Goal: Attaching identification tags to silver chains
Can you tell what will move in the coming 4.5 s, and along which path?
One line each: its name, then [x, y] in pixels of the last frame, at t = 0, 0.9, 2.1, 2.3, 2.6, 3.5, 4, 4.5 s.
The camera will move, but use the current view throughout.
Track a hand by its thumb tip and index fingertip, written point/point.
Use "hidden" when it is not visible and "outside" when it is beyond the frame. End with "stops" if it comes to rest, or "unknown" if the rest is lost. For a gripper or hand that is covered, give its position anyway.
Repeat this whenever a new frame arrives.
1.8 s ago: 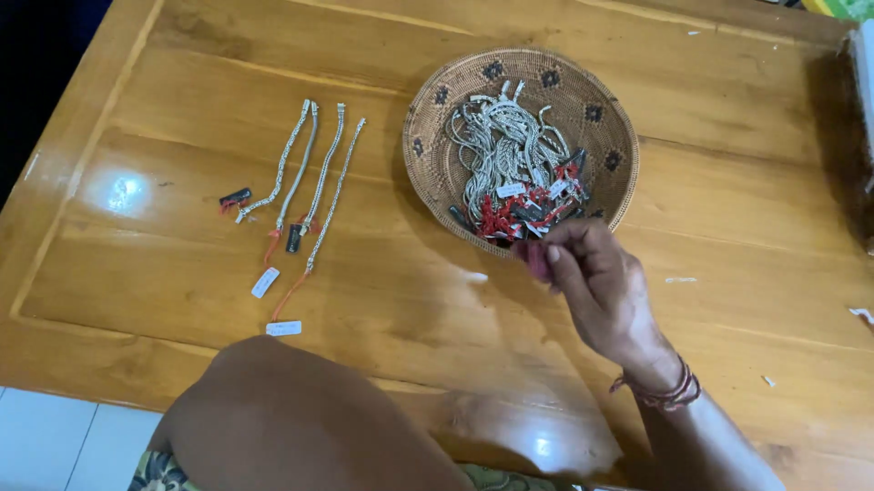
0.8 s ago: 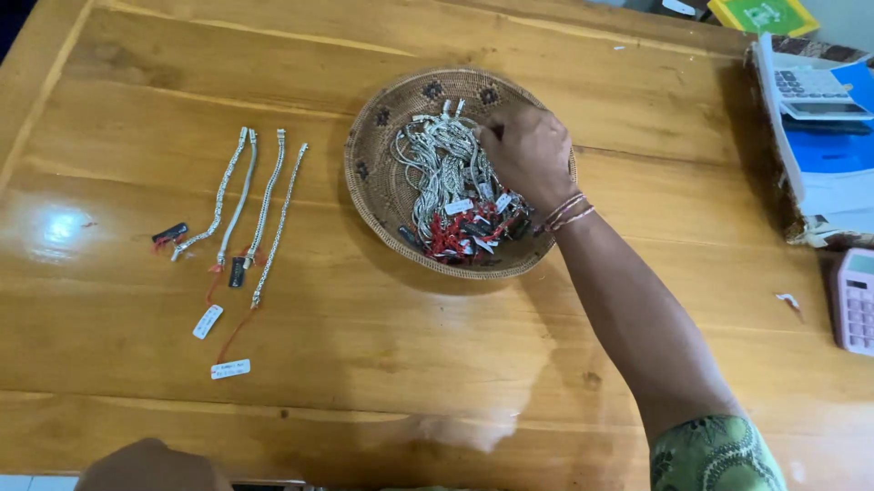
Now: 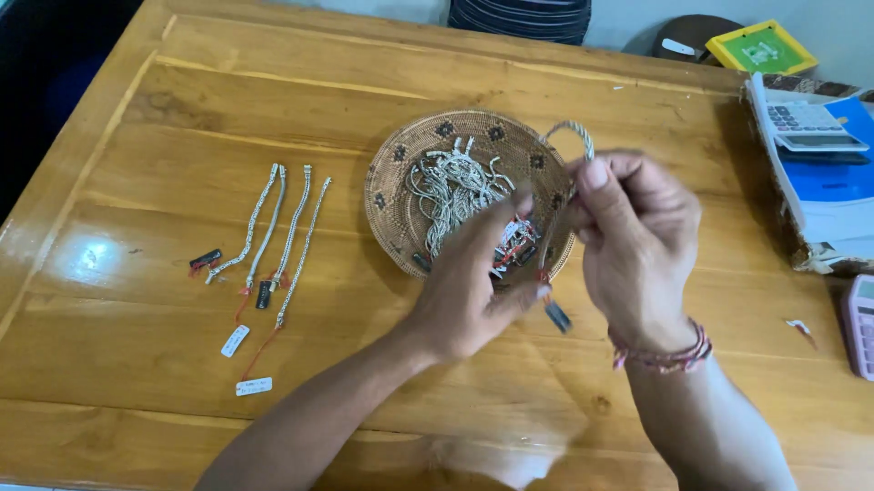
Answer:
silver chain with red string and tags: [571, 184] [509, 346] [509, 344] [510, 347] [525, 343] [475, 364] [526, 349] [517, 351]
small maroon cloth: [576, 173] hidden [530, 368] [527, 371] [467, 366] hidden hidden hidden
left hand: [542, 282]/[529, 214] [440, 378]/[423, 357] [446, 380]/[438, 376] [447, 389]/[446, 374] [455, 379]/[447, 378] [447, 382]/[440, 396] stops
right hand: [591, 170]/[582, 177] [571, 320]/[574, 325] [527, 369]/[526, 354] [531, 369]/[524, 350] [471, 369]/[466, 362] [494, 368]/[490, 366] [473, 374]/[471, 376] [468, 373]/[465, 374]

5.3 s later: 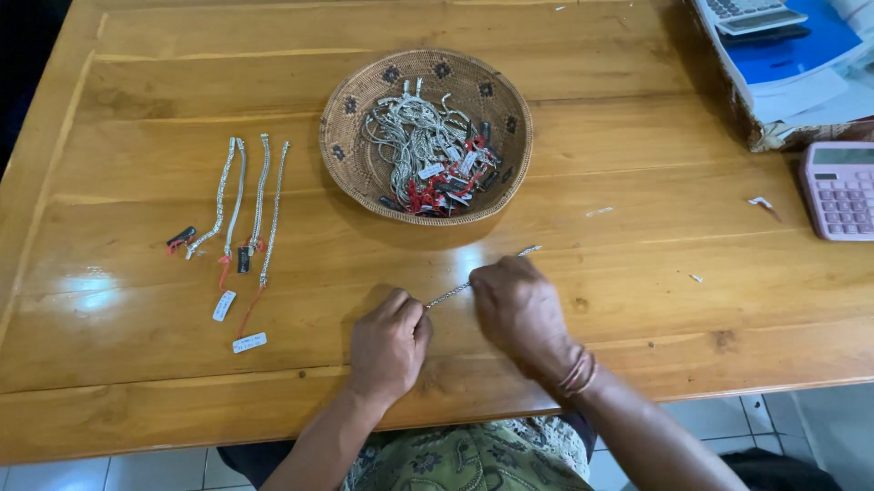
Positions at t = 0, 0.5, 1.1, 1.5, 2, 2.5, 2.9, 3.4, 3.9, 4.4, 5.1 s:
silver chain with red string and tags: [464, 286] [494, 272] [485, 280] [478, 277] [476, 277] [479, 277] [498, 268] [483, 264] [490, 265] [476, 282] [499, 278]
small maroon cloth: hidden hidden hidden hidden hidden hidden [439, 311] [426, 306] [428, 305] [511, 262] hidden
left hand: [421, 317]/[417, 328] [424, 319]/[419, 326] [423, 311]/[425, 309] [417, 309]/[418, 311] [414, 308]/[415, 309] [418, 329]/[422, 318] [418, 318]/[419, 318] [416, 318]/[414, 328] stops
right hand: [477, 285]/[474, 283] [443, 304]/[443, 304] [543, 264]/[543, 254] [533, 257]/[540, 246] [532, 252]/[537, 247] [544, 253]/[544, 252] [442, 303]/[440, 294] [433, 301]/[430, 295] [433, 296]/[431, 293] [510, 261]/[507, 255] [433, 301]/[433, 307]

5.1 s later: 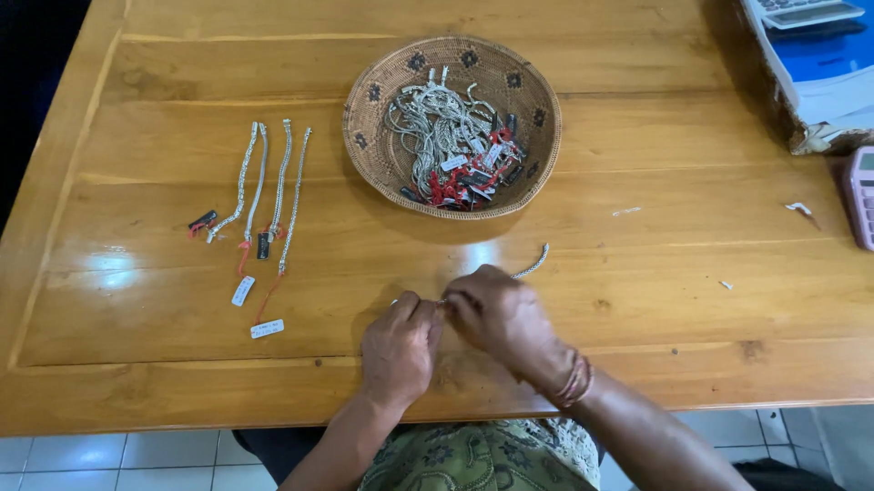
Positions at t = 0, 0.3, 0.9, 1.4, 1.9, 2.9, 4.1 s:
silver chain with red string and tags: [520, 274] [491, 277] [483, 269] [513, 267] [494, 280] stops
small maroon cloth: hidden hidden hidden hidden [554, 255] [507, 278] [521, 272]
right hand: [452, 296]/[452, 302] [517, 283]/[515, 283] [502, 275]/[502, 280] [461, 290]/[458, 292] [560, 248]/[554, 245] [513, 278]/[514, 285] [526, 272]/[526, 274]

